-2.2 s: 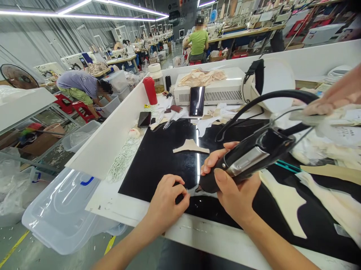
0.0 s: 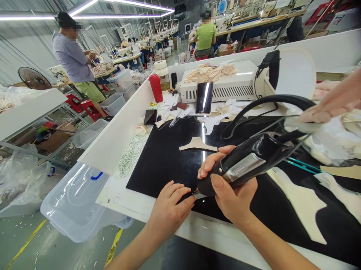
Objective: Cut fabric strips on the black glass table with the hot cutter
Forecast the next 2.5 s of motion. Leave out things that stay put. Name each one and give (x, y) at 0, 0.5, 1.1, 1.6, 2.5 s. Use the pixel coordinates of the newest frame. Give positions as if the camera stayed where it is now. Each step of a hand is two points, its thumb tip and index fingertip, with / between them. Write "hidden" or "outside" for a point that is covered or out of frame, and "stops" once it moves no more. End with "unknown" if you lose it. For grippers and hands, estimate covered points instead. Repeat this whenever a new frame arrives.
black handheld hot cutter: (248, 160) (255, 163) (254, 167) (287, 146) (277, 148)
left hand: (191, 201)/(196, 198) (187, 200)/(192, 197) (189, 199)/(195, 195) (200, 191)/(208, 180) (209, 207)/(220, 180)
right hand: (210, 171)/(222, 153) (213, 174)/(224, 156) (211, 176)/(224, 160) (234, 156)/(260, 140) (232, 156)/(249, 144)

